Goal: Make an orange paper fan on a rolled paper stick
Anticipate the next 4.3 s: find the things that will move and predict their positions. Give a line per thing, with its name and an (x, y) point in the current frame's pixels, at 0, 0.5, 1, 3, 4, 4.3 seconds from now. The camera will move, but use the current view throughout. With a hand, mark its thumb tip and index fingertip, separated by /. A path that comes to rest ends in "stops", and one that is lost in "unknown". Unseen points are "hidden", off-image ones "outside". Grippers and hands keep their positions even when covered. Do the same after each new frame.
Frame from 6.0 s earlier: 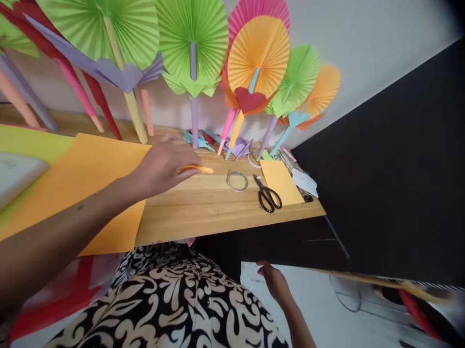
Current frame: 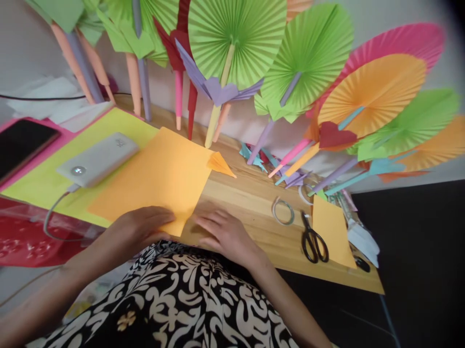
large orange paper sheet: (161, 179) (156, 180) (159, 181) (238, 232) (230, 239) (227, 237)
left hand: (169, 234)/(174, 219) (174, 221)/(163, 229) (166, 206)/(163, 212) (206, 209)/(201, 182) (196, 207)/(197, 186) (205, 208)/(205, 188)
right hand: (196, 242)/(192, 221) (187, 226)/(185, 230) (188, 230)/(189, 213) (278, 279)/(274, 287) (267, 294)/(264, 308) (305, 250)/(298, 248)

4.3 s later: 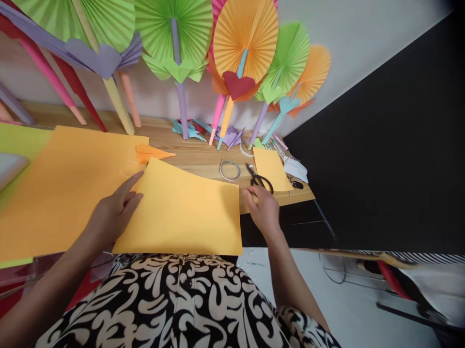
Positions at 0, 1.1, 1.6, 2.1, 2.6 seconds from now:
large orange paper sheet: (182, 211) (193, 200) (196, 200) (196, 192) (199, 183)
left hand: (140, 193)/(138, 174) (153, 189)/(155, 181) (159, 236)/(173, 214) (150, 202)/(152, 204) (155, 182)/(145, 193)
right hand: (246, 189)/(243, 191) (224, 219)/(221, 196) (228, 235)/(218, 202) (243, 207)/(239, 203) (241, 192)/(246, 184)

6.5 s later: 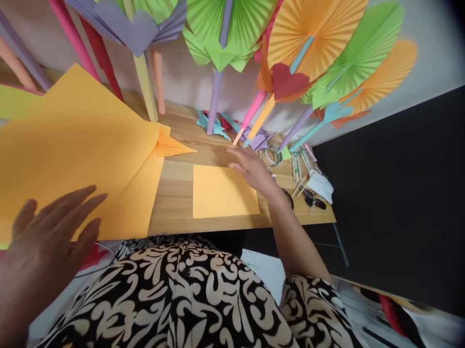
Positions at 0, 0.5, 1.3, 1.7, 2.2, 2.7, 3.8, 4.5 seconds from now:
pleated orange paper fan piece: (173, 147) (173, 147) (173, 147) (173, 147) (173, 147) (173, 147) (173, 146) (200, 128)
large orange paper sheet: hidden (63, 158) (57, 153) (57, 151) (55, 152) (73, 147) outside outside
right hand: (230, 165)/(225, 153) (240, 220)/(236, 202) (237, 218)/(234, 203) (238, 216)/(236, 202) (165, 127)/(164, 123) (123, 100)/(120, 95) (198, 154)/(192, 145) (202, 149)/(201, 147)

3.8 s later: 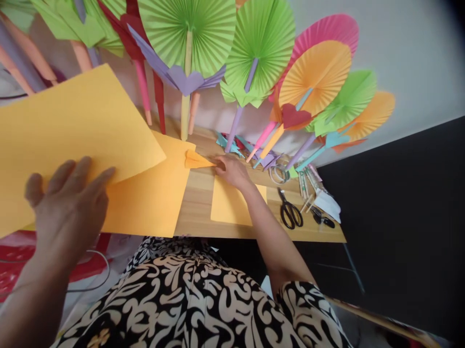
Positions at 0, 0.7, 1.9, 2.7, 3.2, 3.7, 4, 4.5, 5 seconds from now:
pleated orange paper fan piece: (198, 160) (223, 147) (204, 216) (186, 192) (185, 194) stops
large orange paper sheet: (62, 140) (82, 178) (176, 172) stops
thin wooden stick: hidden hidden hidden hidden hidden hidden (306, 204) (251, 207) (241, 222)
left hand: (116, 194)/(124, 169) (187, 189)/(195, 173) (204, 214)/(206, 215) (187, 194)/(192, 188) unknown
right hand: (218, 168)/(213, 160) (223, 164)/(222, 163) (231, 232)/(229, 212) (230, 232)/(230, 211) (230, 234)/(228, 217) (321, 218)/(317, 212) (310, 206)/(314, 207) (282, 225)/(276, 222) (268, 227)/(260, 226)

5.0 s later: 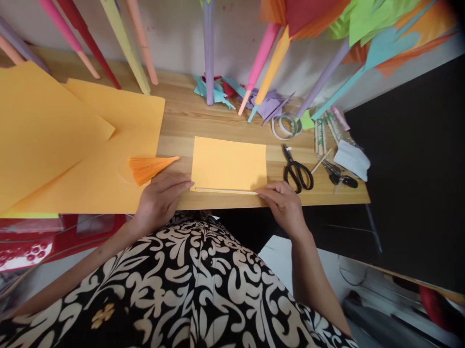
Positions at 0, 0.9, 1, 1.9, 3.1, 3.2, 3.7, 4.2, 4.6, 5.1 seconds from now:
left hand: (180, 191)/(196, 186) (192, 197)/(202, 194) (192, 197)/(202, 193) (184, 191)/(196, 187) (188, 193)/(202, 191) stops
right hand: (263, 193)/(254, 193) (274, 195)/(268, 192) (271, 194)/(266, 193) (265, 194)/(262, 195) (268, 194)/(264, 194) (268, 193)/(264, 194) (275, 198)/(267, 191) (272, 199)/(264, 194) stops

